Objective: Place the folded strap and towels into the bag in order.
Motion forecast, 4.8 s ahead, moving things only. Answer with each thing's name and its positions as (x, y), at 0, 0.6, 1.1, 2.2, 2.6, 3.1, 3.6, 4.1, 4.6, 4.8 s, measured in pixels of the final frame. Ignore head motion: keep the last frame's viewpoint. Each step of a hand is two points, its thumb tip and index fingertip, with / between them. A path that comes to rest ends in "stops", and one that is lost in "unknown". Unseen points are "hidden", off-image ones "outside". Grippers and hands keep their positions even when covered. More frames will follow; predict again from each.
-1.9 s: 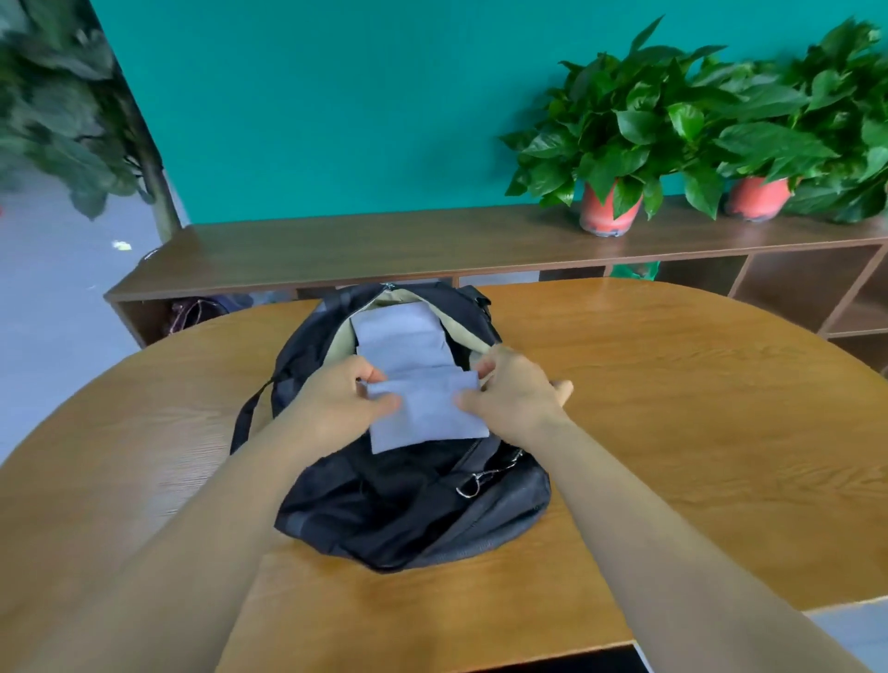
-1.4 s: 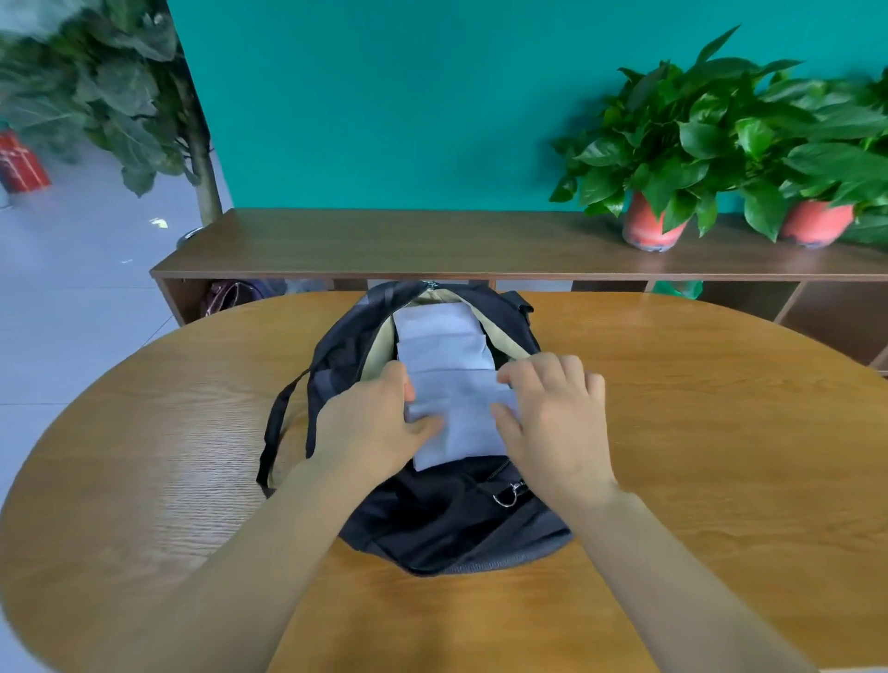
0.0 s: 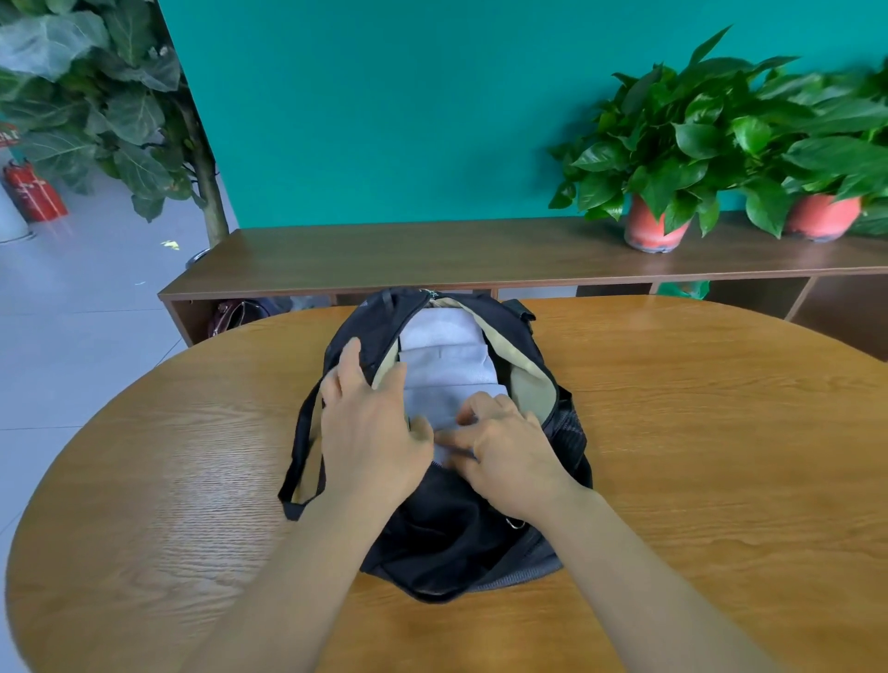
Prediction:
black duffel bag: (444, 479) (449, 480) (458, 466) (439, 474) (435, 447) (427, 450) (440, 423) (444, 427) (439, 436) (444, 453)
folded gray towel: (452, 416) (485, 429) (478, 418) (436, 421) (465, 435) (450, 415) stops
left hand: (415, 413)/(404, 364) (468, 431)/(501, 421) (483, 451)/(513, 424) (391, 407)/(387, 327) (400, 384)/(389, 312) (405, 347)/(409, 335) (394, 341)/(408, 293) (394, 365)/(409, 298) (384, 371)/(414, 303) (381, 389)/(413, 315)
right hand: (440, 444)/(425, 428) (533, 415)/(562, 456) (551, 356)/(575, 382) (432, 447)/(410, 390) (417, 427)/(399, 374) (430, 352)/(409, 335) (410, 368)/(414, 338) (409, 345)/(421, 326) (411, 367)/(420, 324) (412, 392)/(414, 334)

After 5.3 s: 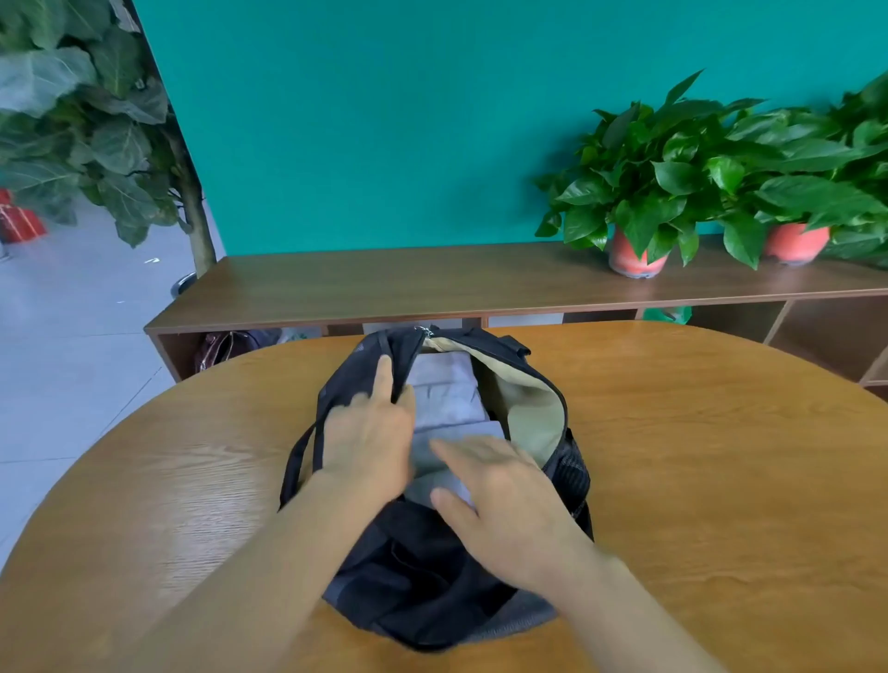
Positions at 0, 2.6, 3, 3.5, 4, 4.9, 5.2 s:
black duffel bag: (437, 506) (473, 456) (472, 461) (479, 447) (497, 454) (479, 450) (477, 448)
left hand: (389, 445)/(405, 379) (360, 399)/(381, 381) (364, 405)/(373, 373) (356, 374)/(331, 383) (335, 398)/(312, 364) (309, 403)/(293, 408) (304, 407)/(288, 418)
right hand: (431, 485)/(431, 453) (619, 376)/(594, 356) (622, 397)/(624, 347) (631, 359)/(627, 365) (614, 367)/(604, 332) (309, 388)/(322, 404) (374, 378)/(373, 395)

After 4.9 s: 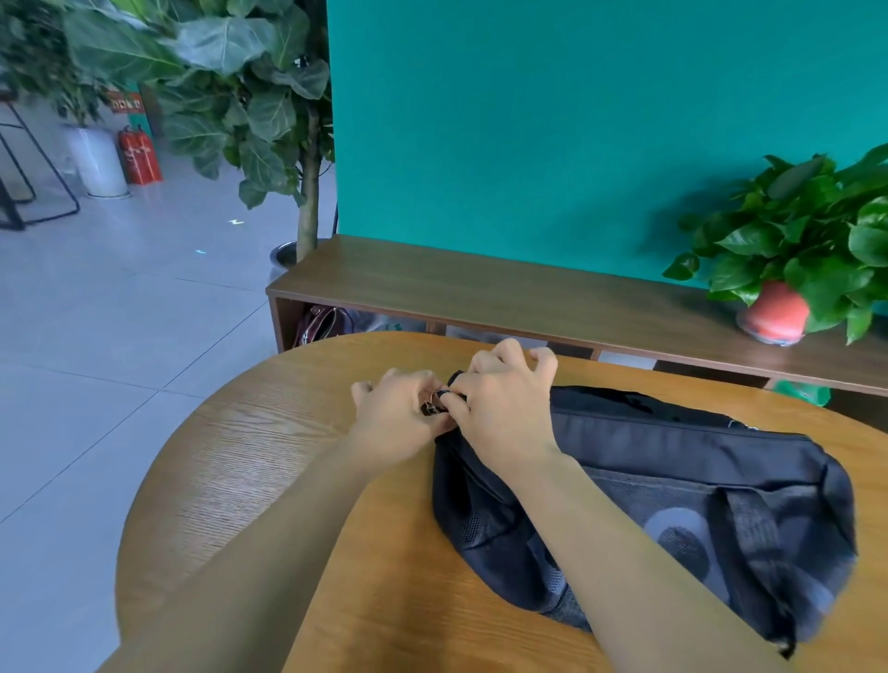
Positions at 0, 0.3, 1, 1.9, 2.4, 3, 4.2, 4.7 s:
black duffel bag: (645, 506) (638, 502) (637, 519) (637, 514) (637, 520) (629, 518) (636, 380) (634, 262)
left hand: (452, 406)/(439, 408) (444, 409)/(426, 416) (528, 396)/(539, 401) (620, 417)/(613, 421) (596, 426)/(568, 391) (584, 415)/(526, 427) (585, 253)/(521, 272) (586, 151)/(523, 173)
right hand: (458, 391)/(466, 411) (529, 397)/(521, 414) (680, 416)/(667, 427) (849, 430)/(834, 435) (745, 466)/(764, 410) (726, 451)/(781, 496) (726, 269)/(796, 311) (715, 167)/(771, 208)

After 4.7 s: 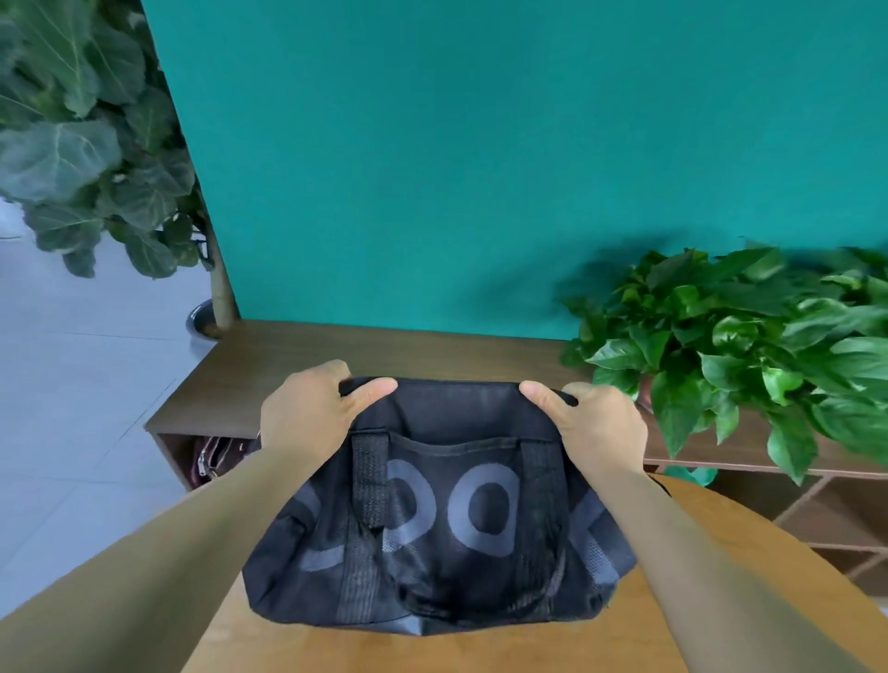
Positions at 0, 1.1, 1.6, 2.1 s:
black duffel bag: (441, 502) (438, 341) (448, 357) (449, 364)
left hand: (390, 378)/(330, 398) (402, 270)/(362, 285) (419, 297)/(393, 298) (411, 316)/(407, 301)
right hand: (526, 379)/(581, 422) (490, 270)/(527, 294) (494, 300)/(520, 317) (489, 338)/(505, 314)

